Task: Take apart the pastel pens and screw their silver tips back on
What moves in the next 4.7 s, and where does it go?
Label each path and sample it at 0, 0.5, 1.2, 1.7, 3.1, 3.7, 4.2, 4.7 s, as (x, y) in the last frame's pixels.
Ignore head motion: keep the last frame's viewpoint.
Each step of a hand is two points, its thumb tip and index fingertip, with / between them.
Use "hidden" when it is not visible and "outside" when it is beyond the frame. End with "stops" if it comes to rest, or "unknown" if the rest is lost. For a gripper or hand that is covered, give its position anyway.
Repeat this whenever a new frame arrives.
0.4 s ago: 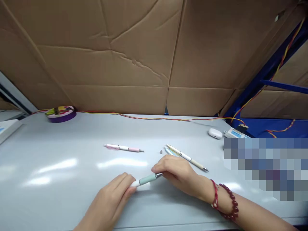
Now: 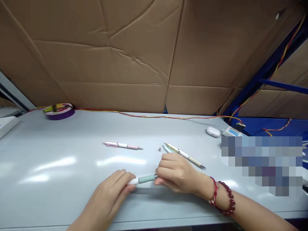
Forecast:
mint green and white pen: (134, 182) (144, 179) (129, 201) (128, 211) (130, 225) (167, 159) (178, 142) (174, 142)
pink and white pen: (123, 146) (123, 146) (123, 146) (123, 146) (123, 146) (123, 146) (123, 147) (122, 156)
left hand: (134, 183)/(134, 190) (126, 188)/(132, 182) (117, 217)/outside outside/(128, 222) outside (132, 186)/(142, 177) (131, 149)/(130, 151) (133, 159)/(130, 163)
right hand: (155, 181)/(161, 182) (159, 154)/(170, 174) (154, 181)/(152, 187) (150, 194)/(147, 197) (156, 208)/(158, 210) unknown

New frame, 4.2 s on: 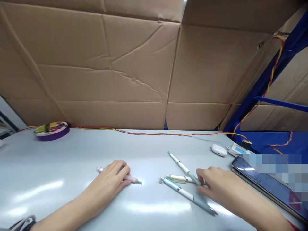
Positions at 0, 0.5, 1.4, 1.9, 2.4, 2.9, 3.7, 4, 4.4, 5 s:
pink and white pen: (119, 176) (118, 190) (121, 197) (121, 199) (124, 204) (126, 215) (125, 220) (123, 230) (123, 226) (126, 226)
silver cone pen tip: (161, 182) (161, 182) (159, 199) (157, 201) (154, 201) (153, 210) (153, 214) (152, 220) (151, 216) (150, 216)
left hand: (129, 178)/(128, 180) (132, 193)/(127, 199) (130, 196)/(131, 201) (130, 197)/(133, 200) (131, 203)/(139, 200) (137, 212)/(141, 211) (137, 212)/(136, 214) (139, 216)/(136, 217) (139, 227)/(140, 211) (141, 214)/(141, 227)
right hand: (204, 184)/(205, 189) (205, 166)/(199, 170) (167, 197)/(156, 199) (160, 200)/(156, 203) (161, 201)/(156, 205) (155, 208)/(151, 202) (161, 211)/(150, 212) (163, 213)/(150, 216) (157, 216)/(151, 210) (152, 216)/(154, 217)

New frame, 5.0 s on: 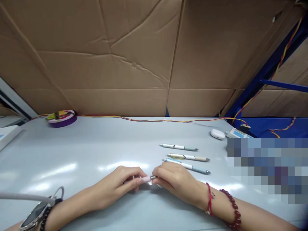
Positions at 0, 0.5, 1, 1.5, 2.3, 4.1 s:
silver cone pen tip: (153, 178) (154, 180) (152, 178) (153, 180) (153, 184) (154, 185)
left hand: (146, 179)/(146, 189) (143, 176)/(138, 194) (145, 174)/(136, 194) (145, 177)/(141, 194) (145, 179)/(141, 197) unknown
right hand: (155, 179)/(156, 182) (154, 182)/(157, 184) (155, 178)/(154, 178) (154, 184)/(160, 184) (152, 192)/(155, 184) (153, 192)/(162, 187)

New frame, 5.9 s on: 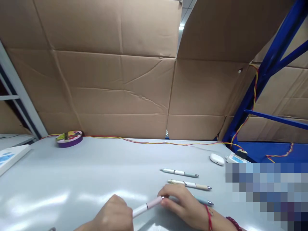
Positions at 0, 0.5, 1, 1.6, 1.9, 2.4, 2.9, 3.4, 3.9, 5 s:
mint green and white pen: (180, 173) (180, 173) (180, 173) (162, 166) (156, 163) (151, 161) (152, 165) (152, 163) (151, 159) (150, 160)
pink and white pen: (140, 210) (174, 174) (178, 179) (159, 174) (155, 174) (151, 171) (151, 169) (151, 167) (150, 162) (150, 163)
light blue and white pen: (194, 198) (194, 198) (194, 198) (168, 187) (157, 185) (151, 180) (150, 176) (150, 174) (150, 169) (143, 183)
pale yellow and white pen: (190, 185) (190, 185) (190, 185) (170, 179) (158, 178) (151, 175) (151, 172) (151, 170) (150, 165) (150, 166)
right hand: (160, 200)/(156, 202) (183, 170)/(184, 177) (206, 205)/(188, 172) (175, 181)/(170, 164) (169, 158)/(164, 155) (165, 167)/(161, 155) (163, 176)/(161, 157) (173, 154)/(168, 150) (170, 148)/(163, 147) (159, 181)/(158, 183)

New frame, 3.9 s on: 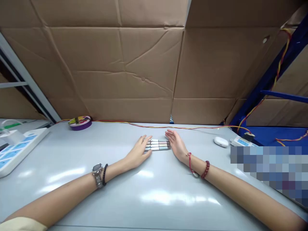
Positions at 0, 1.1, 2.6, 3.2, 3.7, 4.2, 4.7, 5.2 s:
light blue and white pen: (154, 149) (148, 160) (150, 160) (149, 158) (149, 156) (149, 155) (149, 153) hidden
silver cone pen tip: hidden (161, 159) hidden (166, 156) (165, 153) (164, 152) stops
left hand: (151, 150)/(153, 137) (158, 166)/(157, 157) (157, 161)/(152, 162) (154, 158)/(154, 160) (154, 157)/(152, 160) (155, 157)/(154, 155) (152, 154)/(154, 155) unknown
right hand: (173, 131)/(166, 130) (162, 158)/(161, 160) (164, 154)/(170, 164) (163, 158)/(168, 159) (161, 160)/(161, 152) (163, 153)/(161, 152) (164, 151)/(162, 149) (165, 151)/(163, 150)

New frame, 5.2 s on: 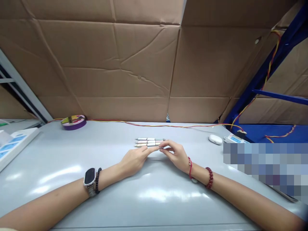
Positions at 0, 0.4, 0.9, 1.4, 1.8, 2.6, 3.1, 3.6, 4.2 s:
pale yellow and white pen: (151, 144) (151, 144) (151, 144) (151, 144) (151, 144) (151, 144) (152, 142) (150, 157) (148, 156)
silver cone pen tip: (160, 148) (161, 148) (161, 147) (165, 143) (164, 150) (164, 149) (164, 149) hidden hidden
right hand: (161, 149)/(159, 148) (162, 148)/(159, 149) (163, 146)/(159, 147) (166, 143)/(164, 143) (165, 151)/(159, 142) (165, 144)/(165, 145) (167, 140)/(166, 143) (163, 151)/(167, 159) (159, 153)/(162, 157)

